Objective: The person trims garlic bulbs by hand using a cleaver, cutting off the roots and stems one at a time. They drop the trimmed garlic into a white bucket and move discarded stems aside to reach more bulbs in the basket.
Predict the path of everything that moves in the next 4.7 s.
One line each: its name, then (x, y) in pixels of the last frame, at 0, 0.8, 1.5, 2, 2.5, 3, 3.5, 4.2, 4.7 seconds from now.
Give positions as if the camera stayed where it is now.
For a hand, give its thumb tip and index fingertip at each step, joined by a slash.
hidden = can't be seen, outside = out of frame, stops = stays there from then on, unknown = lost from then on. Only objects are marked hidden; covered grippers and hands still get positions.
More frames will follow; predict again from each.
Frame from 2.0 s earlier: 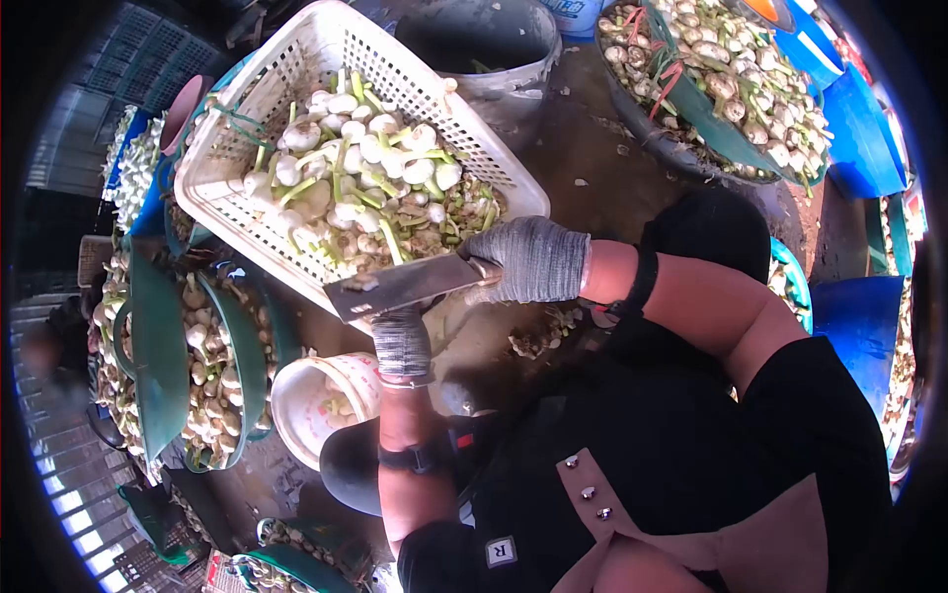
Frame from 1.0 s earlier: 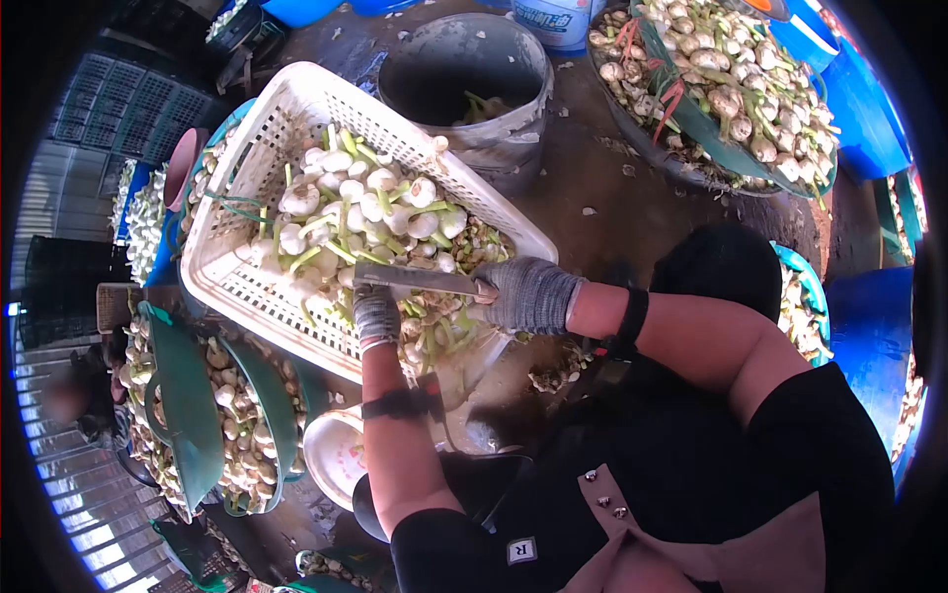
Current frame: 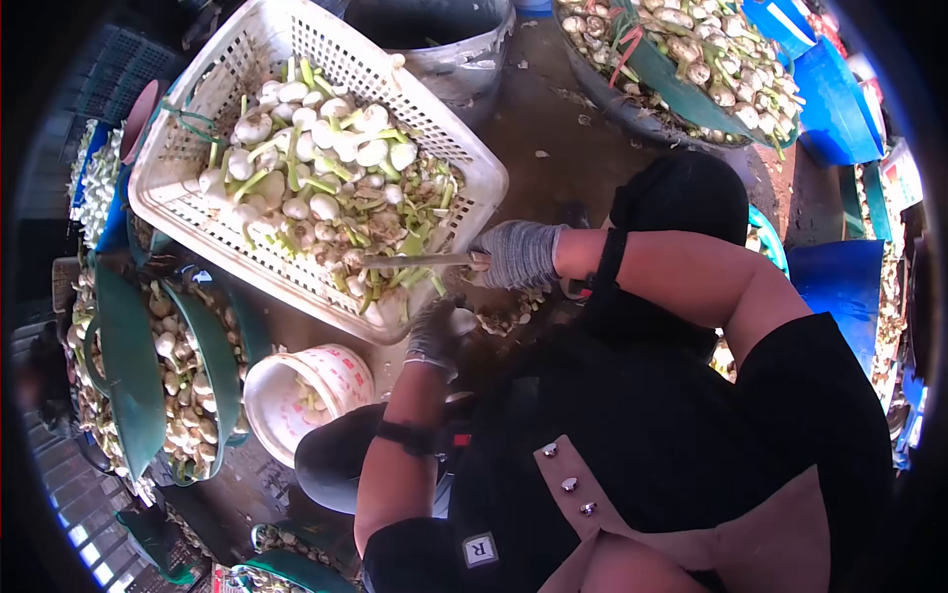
steel cleaver: (418, 261) (443, 293) (390, 205) (375, 204) (397, 276) (361, 303) (404, 199) (386, 132) (376, 166)
garlic bulb with green stem: (461, 320) (444, 310) (425, 297) (376, 265) (397, 290) (345, 284) (255, 392) hidden hidden
left hand: (470, 321)/(465, 304) (460, 313)/(458, 300) (444, 294)/(408, 259) (401, 265)/(373, 237) (435, 283)/(409, 262) (390, 299)/(352, 274) (279, 379)/(244, 387) (341, 196)/(312, 190) (368, 191)/(344, 192)
right hand: (479, 280)/(486, 267) (499, 288)/(500, 281) (415, 265)/(437, 279) (433, 248)/(458, 240) (463, 251)/(457, 238) (414, 273)/(411, 252) (464, 213)/(468, 203) (425, 185)/(454, 175) (429, 203)/(447, 191)

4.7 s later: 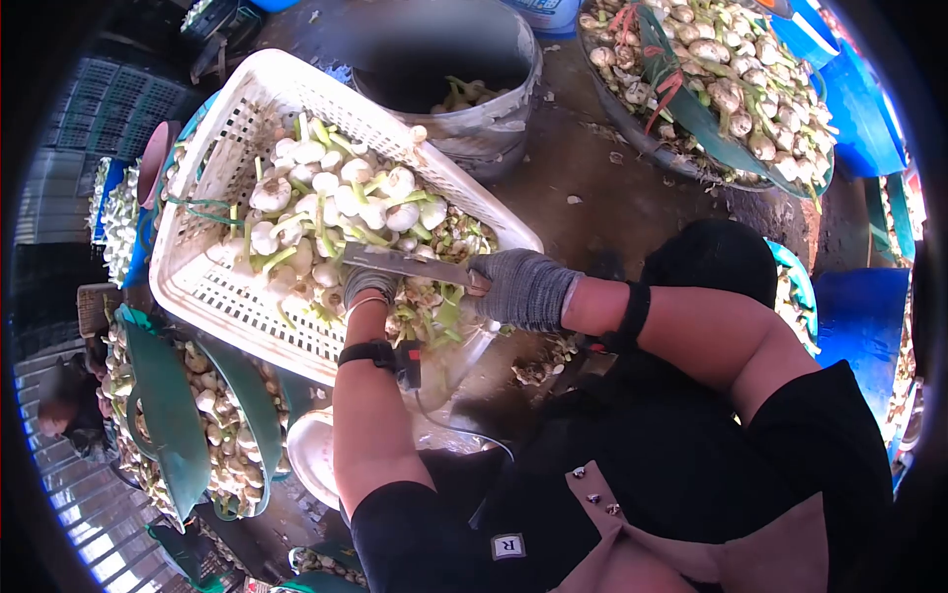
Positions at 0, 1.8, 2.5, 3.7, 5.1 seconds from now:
steel cleaver: (407, 265) (400, 376) (451, 248) (402, 274) (488, 79)
garlic bulb with green stem: hidden (401, 340) (424, 399) (428, 357) (421, 319)
left hand: (400, 261)/(374, 258) (449, 370)/(427, 347) (444, 392)/(429, 372) (440, 354)/(429, 341) (446, 314)/(441, 292)
right hand: (465, 306)/(483, 288) (474, 355)/(469, 332) (493, 276)/(502, 267) (457, 332)/(474, 308) (516, 156)/(516, 135)

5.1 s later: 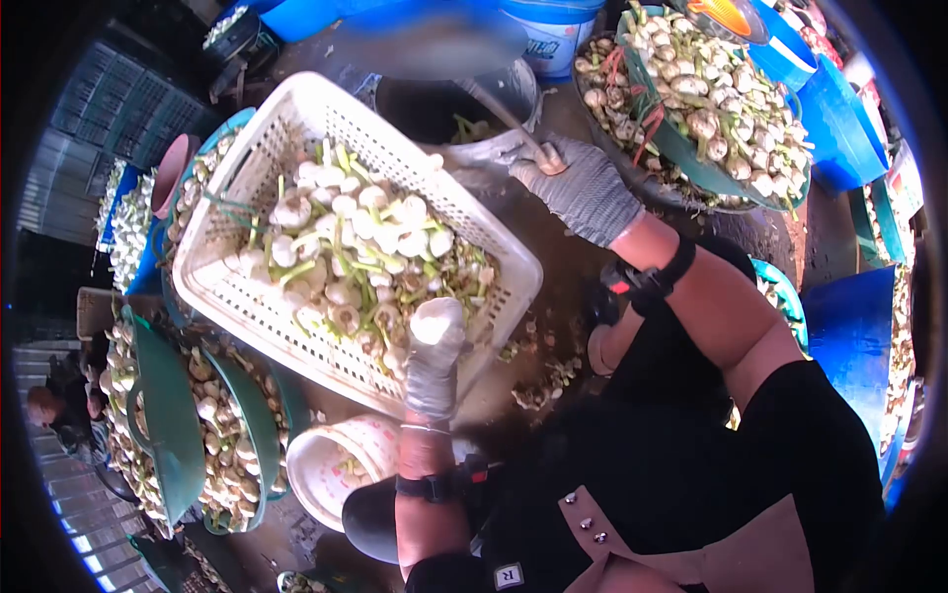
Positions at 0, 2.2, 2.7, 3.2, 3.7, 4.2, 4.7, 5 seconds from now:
steel cleaver: (501, 114) (390, 283) (467, 285) (457, 239) (415, 373) (457, 245) (411, 373) (416, 381)
garlic bulb with green stem: hidden (477, 361) (439, 365) (406, 328) (407, 328) (437, 396) (413, 336) (419, 336)
left hand: (461, 314)/(454, 300) (476, 347)/(465, 320) (441, 356)/(440, 345) (424, 370)/(400, 315) (436, 356)/(417, 332) (479, 393)/(470, 379) (465, 381)/(441, 340) (472, 379)/(445, 340)
right hand: (522, 178)/(522, 162) (446, 323)/(457, 301) (525, 300)/(538, 287) (460, 286)/(464, 299) (482, 348)/(477, 326) (496, 266)/(504, 253) (473, 355)/(464, 331) (475, 353)/(472, 340)

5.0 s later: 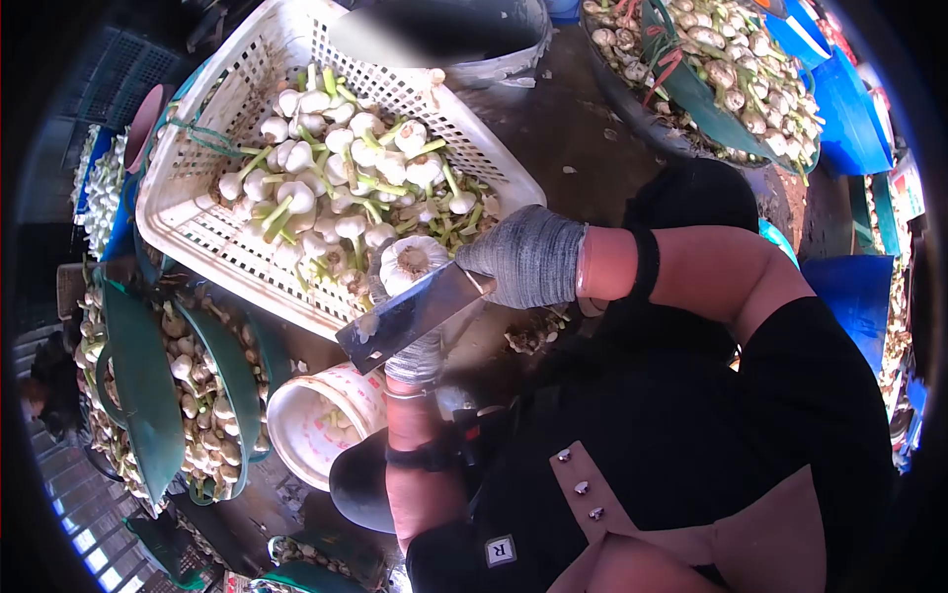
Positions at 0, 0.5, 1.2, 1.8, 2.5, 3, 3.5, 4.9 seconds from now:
steel cleaver: (410, 316) (416, 320) (493, 55) (447, 78) (421, 224) (424, 213) (409, 180) (415, 320)
garlic bulb with green stem: (413, 264) (407, 283) hidden hidden hidden hidden hidden hidden
garlic bulb with green stem: hidden hidden hidden (398, 174) (439, 245) (404, 296) (386, 273) (393, 284)
left hand: (475, 313)/(443, 268) (450, 290)/(385, 273) (390, 237)/(357, 218) (417, 176)/(377, 171) (441, 238)/(430, 219) (428, 289)/(421, 287) (422, 301)/(402, 250) (432, 302)/(411, 285)
right hand: (480, 282)/(475, 268) (488, 285)/(478, 275) (486, 114)/(490, 122) (478, 143)/(478, 147) (481, 231)/(493, 216) (487, 246)/(492, 233) (426, 238)/(435, 253) (489, 289)/(478, 274)

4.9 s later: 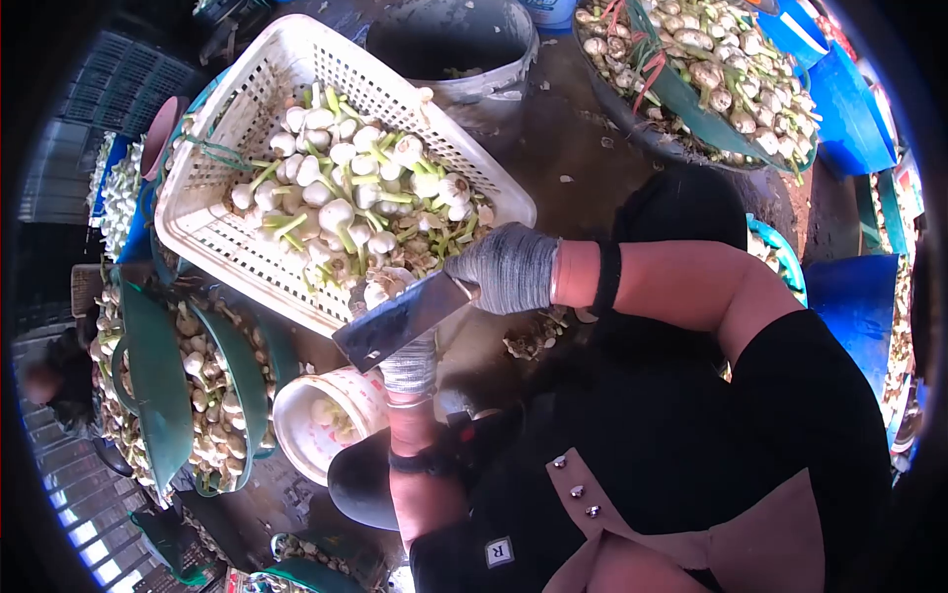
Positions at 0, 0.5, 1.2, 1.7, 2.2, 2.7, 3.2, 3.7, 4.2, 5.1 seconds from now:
steel cleaver: (401, 319) (397, 199) (412, 339) (435, 339) (398, 223) outside (418, 80) (484, 29) (561, 8) (412, 237)
garlic bulb with green stem: (388, 288) (387, 302) (388, 303) (406, 311) (440, 299) (446, 53) hidden hidden hidden hidden
garlic bulb with green stem: hidden hidden hidden hidden hidden hidden hidden (253, 395) (426, 9) hidden
left hand: (425, 305)/(405, 288) (411, 290)/(370, 278) (411, 341)/(402, 324) (428, 330)/(423, 313) (476, 312)/(455, 270) (224, 459)/(225, 449) (354, 415)/(351, 407) (241, 427)/(241, 415) (359, 88)/(355, 75) (432, 248)/(427, 223)
right hand: (470, 291)/(460, 277) (442, 238)/(458, 239) (481, 294)/(462, 276) (490, 283)/(481, 270) (432, 283)/(451, 290) (473, 24)/(470, 20) (442, 142)/(456, 156) (475, 94)/(475, 104) (533, 62)/(527, 67) (483, 232)/(474, 210)

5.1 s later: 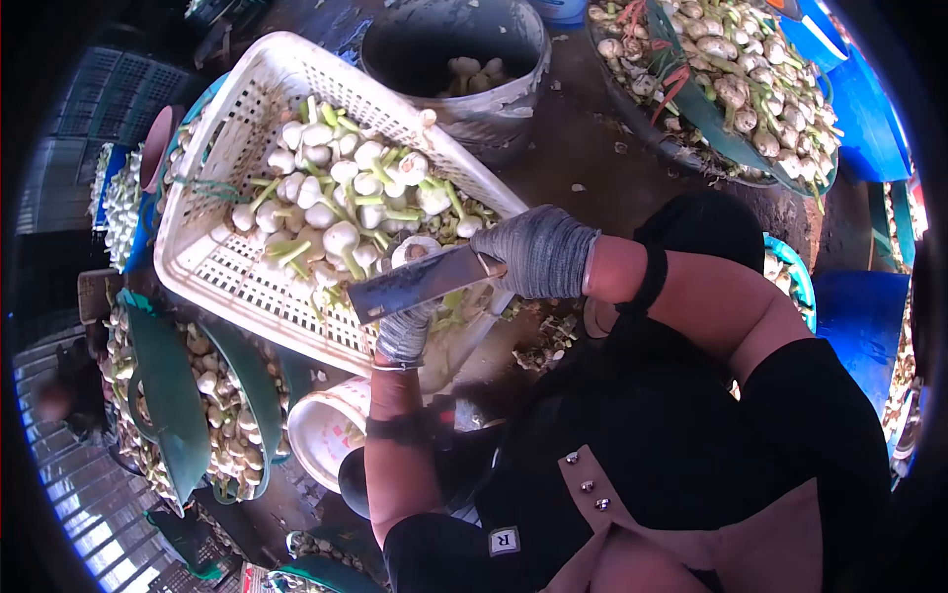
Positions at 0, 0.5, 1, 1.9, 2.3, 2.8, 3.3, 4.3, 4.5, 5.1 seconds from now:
steel cleaver: (419, 283) (431, 353) (392, 251) (412, 251) outside (400, 234) (407, 366) (431, 365) (429, 357) (387, 237)
garlic bulb with green stem: (416, 254) (415, 308) (435, 335) (422, 326) (455, 47) hidden hidden hidden hidden hidden
large garlic bulb with green stem: (341, 237) (341, 237) (341, 237) (341, 237) (341, 237) (372, 246) (407, 300) (414, 320) (413, 315) (438, 334)
left hand: (441, 278)/(435, 253) (446, 349)/(437, 330) (476, 345)/(418, 299) (437, 330)/(425, 319) (350, 268)/(312, 262) (378, 267)/(366, 245) (420, 339)/(412, 329) (430, 355)/(428, 333) (439, 355)/(437, 334) (496, 333)/(400, 302)
right hand: (492, 277)/(483, 253) (487, 306)/(486, 294) (444, 342)/(440, 313) (460, 305)/(464, 280) (460, 38)/(468, 21) (466, 261)/(473, 246) (478, 336)/(472, 318) (497, 322)/(491, 311) (498, 325)/(490, 312) (440, 325)/(439, 314)

